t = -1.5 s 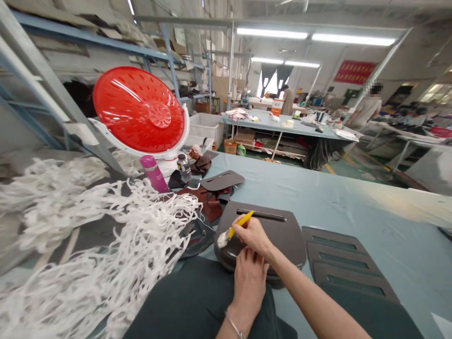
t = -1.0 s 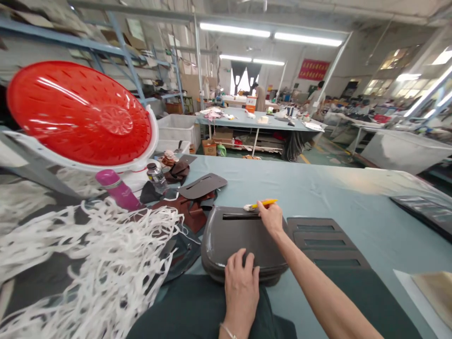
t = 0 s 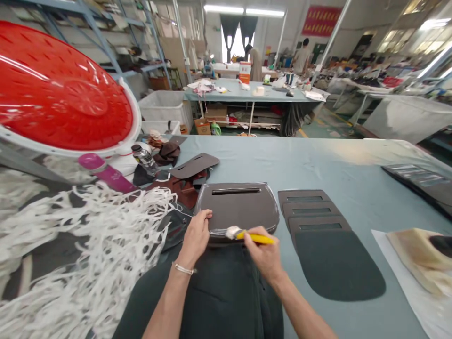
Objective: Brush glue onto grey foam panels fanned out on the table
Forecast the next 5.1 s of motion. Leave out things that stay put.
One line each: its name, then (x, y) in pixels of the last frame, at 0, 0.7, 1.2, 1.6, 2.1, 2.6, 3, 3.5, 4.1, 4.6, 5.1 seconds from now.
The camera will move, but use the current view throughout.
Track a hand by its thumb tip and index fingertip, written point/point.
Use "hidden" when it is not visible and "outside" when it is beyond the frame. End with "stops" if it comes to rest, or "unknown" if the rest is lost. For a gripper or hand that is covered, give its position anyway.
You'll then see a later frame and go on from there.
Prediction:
yellow-handled glue brush: (249, 236) (246, 194) (220, 181) (222, 187) (290, 190) (288, 202) (297, 205) (387, 245) (396, 256) (392, 255) (387, 253)
grey slotted foam panel: (237, 210) (237, 210) (237, 210) (237, 210) (237, 210) (234, 209) (250, 208) (338, 273) (340, 265) (340, 262) (341, 261)
left hand: (205, 218)/(211, 212) (220, 218)/(217, 208) (219, 218)/(216, 208) (220, 218)/(217, 208) (227, 215)/(225, 206) (275, 193)/(266, 195) (290, 208)/(286, 206) (333, 248)/(327, 235) (314, 256)/(300, 255) (309, 252)/(302, 253) (308, 253)/(302, 253)
right hand: (250, 235)/(248, 237) (245, 193)/(244, 194) (221, 180)/(220, 181) (230, 182)/(228, 185) (285, 189)/(282, 187) (281, 204)/(275, 195) (292, 204)/(286, 204) (380, 242)/(376, 242) (383, 257)/(381, 256) (377, 256)/(376, 254) (375, 255)/(376, 253)

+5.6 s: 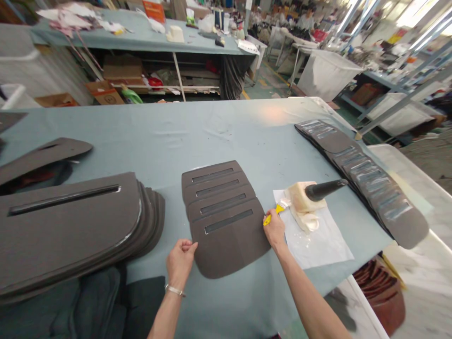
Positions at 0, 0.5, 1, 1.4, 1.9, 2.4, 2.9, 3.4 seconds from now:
yellow-handled glue brush: (274, 213) (275, 213) (276, 212) (275, 213) (274, 214) (277, 217) (212, 267) (274, 227)
dark green fabric piece: (49, 315) (49, 315) (49, 315) (49, 315) (49, 315) (49, 315) (149, 319) (235, 264)
right hand: (266, 217)/(267, 215) (266, 217)/(267, 215) (266, 217)/(267, 215) (267, 217)/(268, 215) (266, 217)/(267, 215) (263, 222)/(265, 222) (199, 291)/(203, 284) (266, 236)/(266, 233)

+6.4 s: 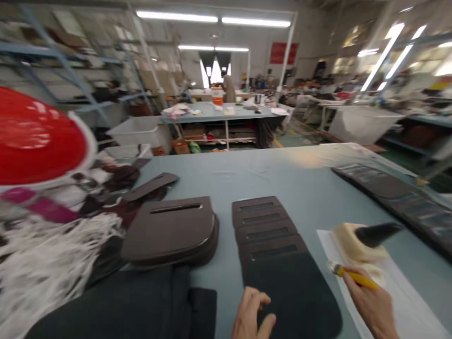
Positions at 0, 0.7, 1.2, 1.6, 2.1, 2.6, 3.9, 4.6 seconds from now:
yellow-handled glue brush: (352, 275) (105, 235) (181, 193) (216, 216) (205, 231) (144, 257) (206, 204) (216, 218)
left hand: (269, 317)/(269, 308) (142, 260)/(147, 250) (142, 258)/(147, 246) (147, 257)/(150, 246) (142, 258)/(147, 248) (107, 240)/(118, 232) (140, 231)/(144, 231) (171, 220)/(178, 224)
right hand: (342, 270)/(342, 270) (105, 234)/(105, 235) (177, 191)/(180, 195) (211, 212)/(214, 216) (202, 224)/(205, 230) (141, 256)/(141, 258) (201, 204)/(204, 201) (208, 217)/(209, 219)

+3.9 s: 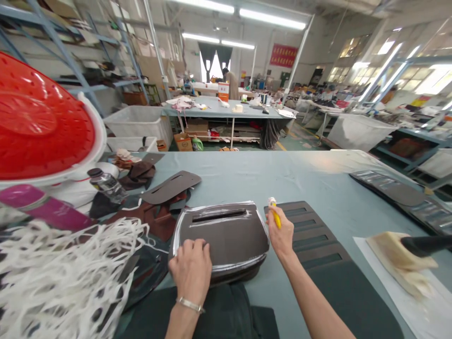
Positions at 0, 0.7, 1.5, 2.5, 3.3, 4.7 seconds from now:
yellow-handled glue brush: (275, 213) (293, 230) (416, 301) (384, 270) (380, 268) (377, 267)
grey slotted foam panel: (221, 236) (231, 240) outside (345, 313) stops
left hand: (207, 244)/(206, 242) (279, 237)/(276, 241) (340, 323)/(326, 314) (333, 313)/(317, 315) (320, 312)/(313, 319) (318, 314)/(314, 319)
right hand: (272, 213)/(268, 209) (286, 228)/(283, 230) (411, 313)/(408, 304) (374, 275)/(374, 274) (368, 272)/(371, 271) (367, 273)/(369, 270)

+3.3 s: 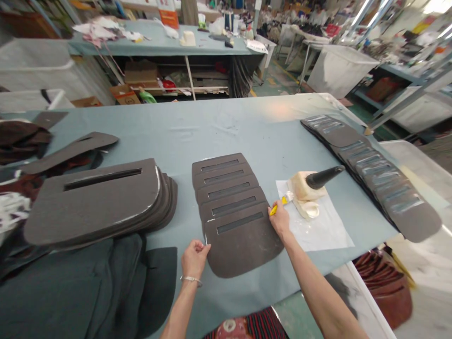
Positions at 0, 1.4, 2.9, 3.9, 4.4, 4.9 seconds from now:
yellow-handled glue brush: (280, 203) (279, 203) (248, 245) (287, 228) (50, 196) (11, 168)
grey slotted foam panel: (244, 239) (245, 239) (240, 221) stops
dark green fabric piece: (60, 292) (60, 292) (214, 278) (256, 264) (255, 255) (255, 247)
left hand: (210, 244)/(203, 249) (209, 245)/(203, 249) (198, 286)/(200, 273) (227, 282)/(231, 260) (71, 234)/(66, 220) (66, 233)/(68, 219)
right hand: (271, 208)/(273, 206) (269, 208)/(272, 206) (237, 258)/(241, 255) (272, 232)/(276, 228) (31, 201)/(49, 196) (7, 164)/(19, 165)

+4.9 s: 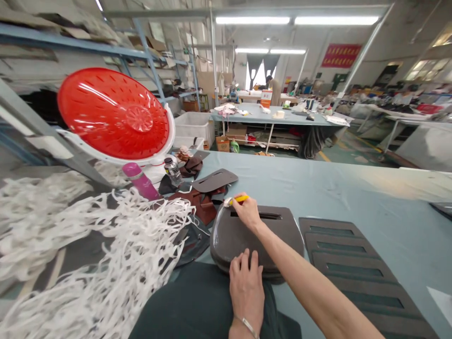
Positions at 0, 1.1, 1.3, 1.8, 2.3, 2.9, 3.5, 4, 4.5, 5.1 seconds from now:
yellow-handled glue brush: (236, 200) (256, 276) (340, 278) (294, 226) (289, 216) (319, 235) (388, 284) outside outside outside
grey slotted foam panel: (257, 238) (257, 238) (257, 238) (257, 238) (257, 238) (245, 235) (313, 324) outside outside outside
left hand: (258, 265)/(257, 252) (219, 245)/(222, 235) (231, 251)/(231, 240) (238, 252)/(236, 240) (240, 250)/(236, 240) (296, 225)/(288, 226) outside/(344, 308) outside outside outside
right hand: (238, 198)/(237, 198) (258, 279)/(254, 277) (327, 270)/(328, 272) (289, 222)/(287, 224) (286, 215)/(284, 216) (315, 234)/(308, 229) (385, 282)/(371, 276) outside outside outside

